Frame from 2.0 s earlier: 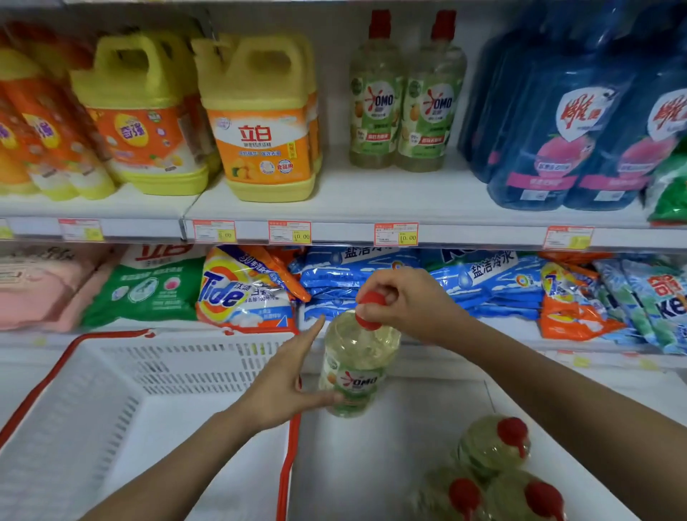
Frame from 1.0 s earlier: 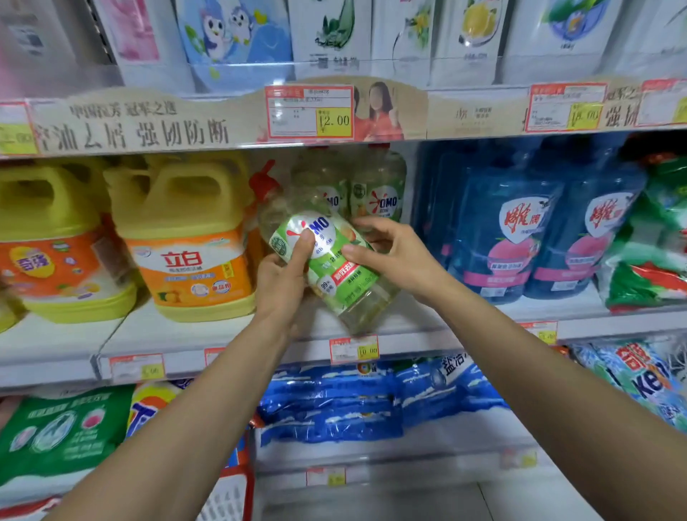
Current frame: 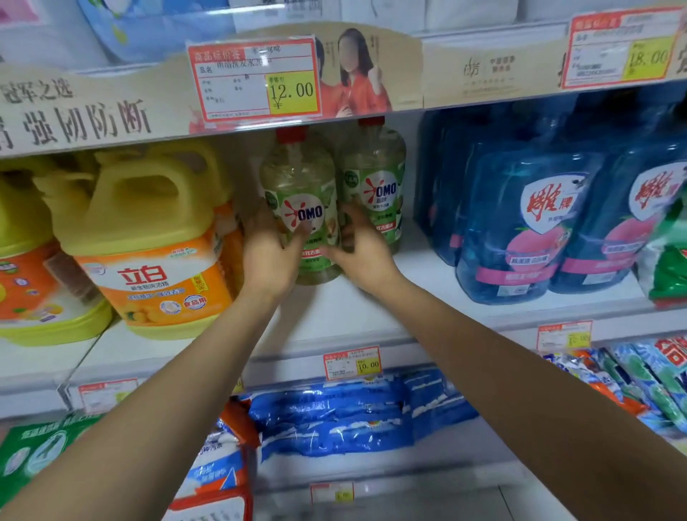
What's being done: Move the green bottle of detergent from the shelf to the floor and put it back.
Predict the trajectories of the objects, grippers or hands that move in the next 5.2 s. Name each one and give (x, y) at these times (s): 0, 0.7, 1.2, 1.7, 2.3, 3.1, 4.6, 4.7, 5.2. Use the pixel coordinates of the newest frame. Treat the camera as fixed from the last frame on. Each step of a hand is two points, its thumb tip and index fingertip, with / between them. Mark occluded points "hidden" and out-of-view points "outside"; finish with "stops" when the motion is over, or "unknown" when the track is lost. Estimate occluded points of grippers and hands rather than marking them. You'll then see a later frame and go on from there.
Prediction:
green OMO detergent bottle with red pump: hidden outside outside (487, 498) (396, 250) (374, 211) stops
green OMO detergent bottle with red pump: outside outside outside hidden hidden hidden outside outside (364, 371)
left hand: (306, 222)/(281, 204) outside outside/(500, 506) (483, 507)/(440, 418) (336, 254)/(323, 241) (338, 268)/(294, 229) outside outside (382, 483)/(344, 401)
right hand: (318, 248)/(338, 210) outside outside (524, 443)/(508, 347) (386, 258)/(401, 244) (367, 248)/(397, 200) outside/(426, 488) outside/(421, 476) (399, 400)/(381, 369)

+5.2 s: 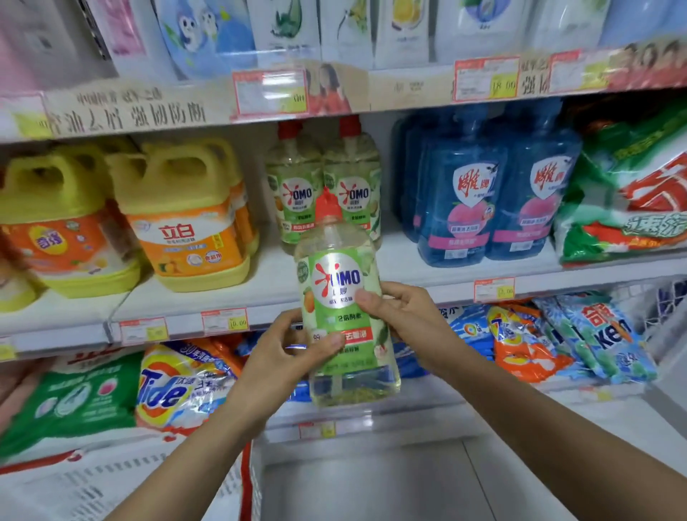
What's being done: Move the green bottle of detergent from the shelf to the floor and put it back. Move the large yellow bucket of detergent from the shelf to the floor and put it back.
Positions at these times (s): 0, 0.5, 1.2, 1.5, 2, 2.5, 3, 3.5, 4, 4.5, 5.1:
green OMO detergent bottle with red pump: (341, 309) (289, 213) (298, 207) stops
green OMO detergent bottle with red pump: outside outside outside outside outside (493, 515) (375, 326) (364, 218) (360, 208) stops
left hand: (343, 335)/(323, 309) (294, 239)/(285, 216) (309, 245)/(282, 220) (438, 439)/(439, 411) outside outside/(472, 496) (362, 292)/(369, 294) (308, 235)/(258, 214) (320, 243)/(285, 213) (318, 245)/(285, 222) (181, 284)/(151, 241)
right hand: (357, 296)/(350, 291) (297, 205)/(312, 191) (321, 237)/(330, 206) (446, 400)/(439, 392) outside (488, 445)/(479, 452) (378, 349)/(385, 301) (368, 210)/(374, 204) (358, 231)/(377, 194) (351, 227)/(389, 194) (181, 227)/(223, 202)

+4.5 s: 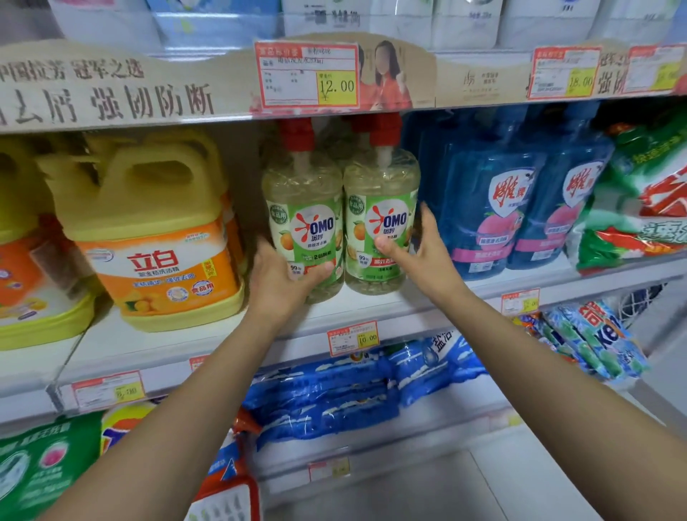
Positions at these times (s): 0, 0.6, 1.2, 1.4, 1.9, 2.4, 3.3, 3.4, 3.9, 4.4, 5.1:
large yellow Liby detergent jug with orange label: (153, 242) (158, 241) (119, 259) (106, 271) (13, 445) outside outside outside outside outside outside
left hand: (333, 265)/(286, 236) (163, 331)/(116, 276) (103, 343)/(40, 297) (95, 363)/(54, 306) outside/(38, 415) outside/(18, 454) outside outside outside outside/(185, 486) (317, 494)/(327, 493)
right hand: (373, 243)/(409, 202) (161, 256)/(211, 217) (99, 261)/(164, 197) (102, 266)/(174, 202) (39, 367)/(136, 336) (57, 506)/(172, 413) outside/(328, 462) outside/(326, 455) outside/(277, 453) outside (389, 510)/(392, 517)

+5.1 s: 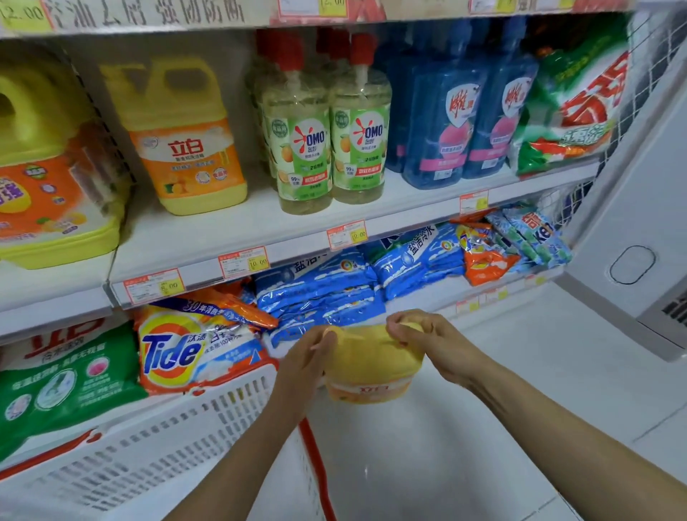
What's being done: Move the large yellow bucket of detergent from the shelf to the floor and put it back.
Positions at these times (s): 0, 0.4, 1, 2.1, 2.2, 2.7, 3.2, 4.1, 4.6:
large yellow Liby detergent jug with orange label: (370, 362) (391, 417) (388, 427) stops
large yellow Liby detergent jug with orange label: (180, 137) (180, 137) (180, 137) (150, 150) (154, 154) (228, 279) (259, 304) (253, 333) (287, 327)
left hand: (337, 326)/(342, 332) (367, 396)/(366, 397) (225, 267)/(223, 244) (147, 265)/(115, 222) (150, 265)/(117, 223) (198, 331)/(196, 295) (302, 397)/(237, 299) (206, 337)/(224, 328) (317, 407)/(261, 312)
right hand: (388, 326)/(390, 338) (401, 393)/(408, 404) (297, 263)/(298, 256) (169, 195)/(208, 142) (174, 202)/(215, 143) (258, 261)/(282, 263) (283, 301)/(308, 287) (287, 317)/(306, 278) (260, 313)/(322, 270)

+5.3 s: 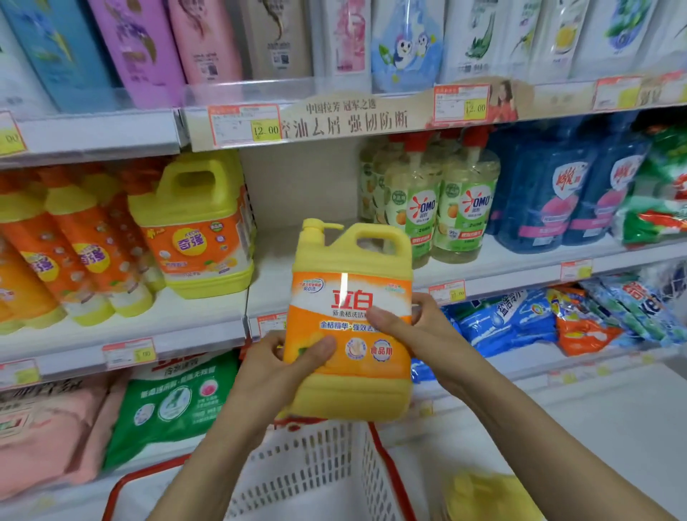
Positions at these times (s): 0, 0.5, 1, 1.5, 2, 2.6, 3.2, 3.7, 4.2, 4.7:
large yellow Liby detergent jug with orange label: (488, 498) (488, 498) (488, 498) (488, 498) (494, 503) (483, 427) (324, 248) (314, 217) (313, 208) (314, 207)
large yellow Liby detergent jug with orange label: (349, 322) (314, 215) (313, 201) (310, 185) stops
left hand: (333, 342)/(313, 328) (304, 233)/(301, 236) (311, 234)/(292, 226) (382, 323)/(388, 310) (473, 498)/(467, 466) (470, 474)/(436, 390) (319, 281)/(279, 234) (308, 243)/(286, 209) (304, 217)/(282, 209) (179, 256)/(136, 239)
right hand: (367, 317)/(386, 296) (326, 211)/(334, 208) (325, 207)/(340, 190) (393, 259)/(391, 251) (508, 499)/(510, 481) (501, 390)/(514, 394) (340, 269)/(357, 206) (328, 229)/(349, 196) (321, 206)/(345, 181) (222, 218)/(252, 180)

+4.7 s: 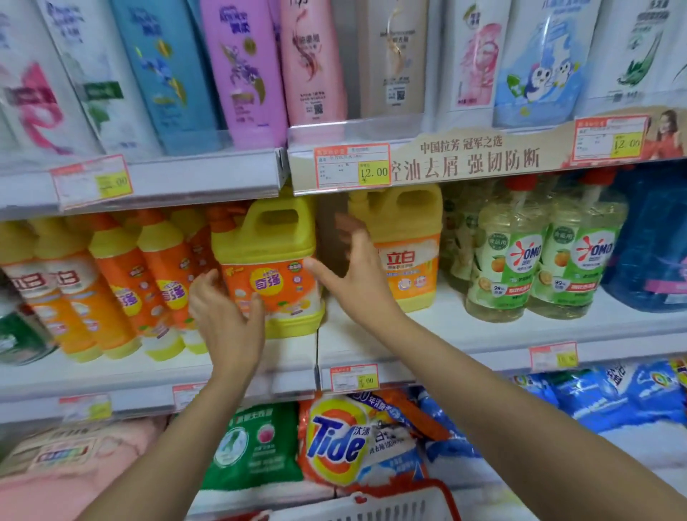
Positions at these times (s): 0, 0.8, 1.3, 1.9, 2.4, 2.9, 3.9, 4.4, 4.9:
large yellow detergent jug with red pump: (269, 269) (260, 285) (416, 476) (542, 487) (543, 518) (524, 512) outside outside outside
left hand: (255, 296)/(215, 277) (245, 316)/(212, 283) (395, 468)/(365, 435) outside/(495, 445) outside/(506, 493) outside/(452, 470) outside/(517, 445) (580, 502)/(566, 485) outside
right hand: (306, 260)/(337, 220) (274, 310)/(310, 248) (451, 444)/(441, 412) (612, 484)/(576, 458) (569, 493)/(550, 455) (594, 428)/(558, 396) (636, 454)/outside (651, 512)/outside outside

